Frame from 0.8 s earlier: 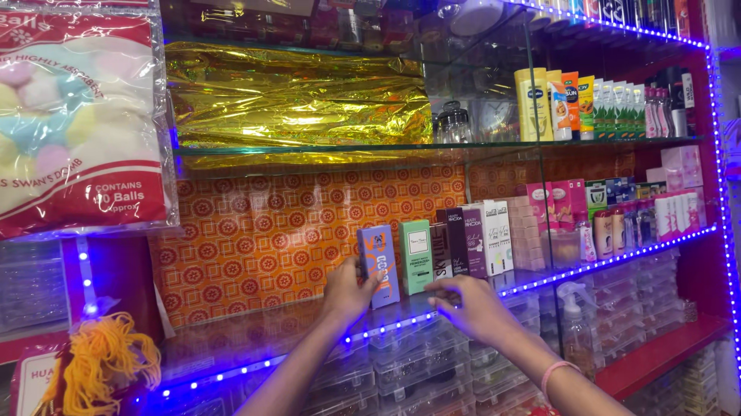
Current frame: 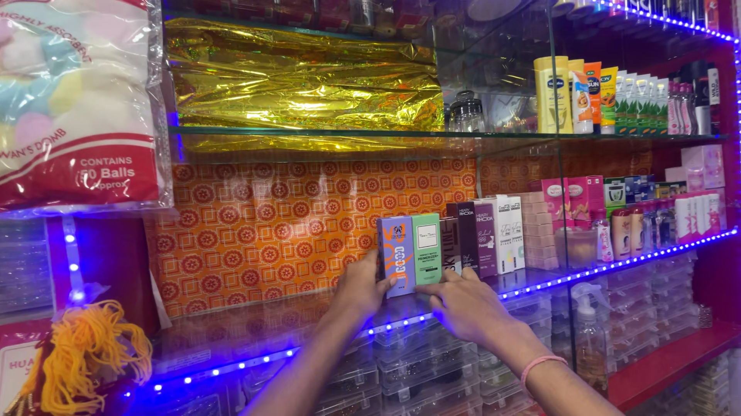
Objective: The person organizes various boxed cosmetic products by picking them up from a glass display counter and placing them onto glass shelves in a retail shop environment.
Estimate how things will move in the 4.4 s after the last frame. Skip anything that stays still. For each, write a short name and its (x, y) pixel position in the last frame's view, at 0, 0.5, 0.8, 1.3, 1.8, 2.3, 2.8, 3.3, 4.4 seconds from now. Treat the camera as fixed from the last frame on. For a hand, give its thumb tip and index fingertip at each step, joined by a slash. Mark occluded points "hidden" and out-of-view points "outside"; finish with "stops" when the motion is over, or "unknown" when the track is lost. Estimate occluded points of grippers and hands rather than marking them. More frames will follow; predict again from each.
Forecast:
lavender and orange cosmetic box: (397, 255) (400, 257) (403, 262) (440, 247) stops
left hand: (394, 281)/(382, 257) (407, 286)/(382, 255) (412, 281)/(366, 240) (440, 256)/(438, 228) (732, 273)/(711, 253) unknown
right hand: (433, 301)/(418, 290) (437, 305)/(419, 292) (443, 309)/(430, 295) (481, 277)/(478, 267) (740, 270)/(725, 257) unknown

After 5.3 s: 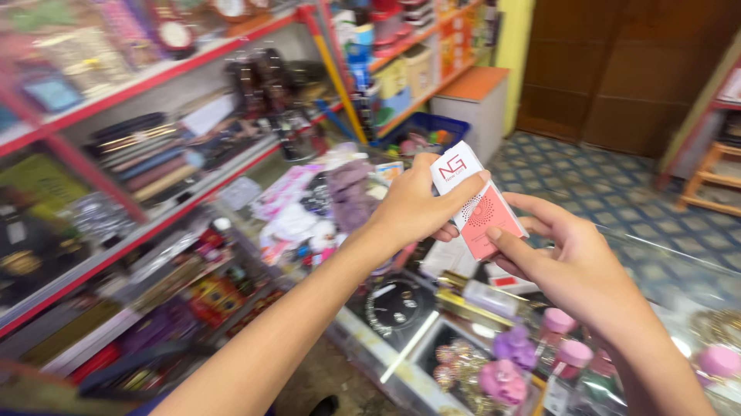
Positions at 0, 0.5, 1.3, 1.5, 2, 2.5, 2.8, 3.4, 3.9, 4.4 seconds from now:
white and pink NG primer box: (477, 199) (185, 270) hidden hidden hidden hidden hidden hidden hidden hidden
left hand: (483, 179)/(449, 172) (57, 271)/(82, 210) unknown
right hand: (497, 235)/(494, 208) (269, 315)/(271, 246) unknown

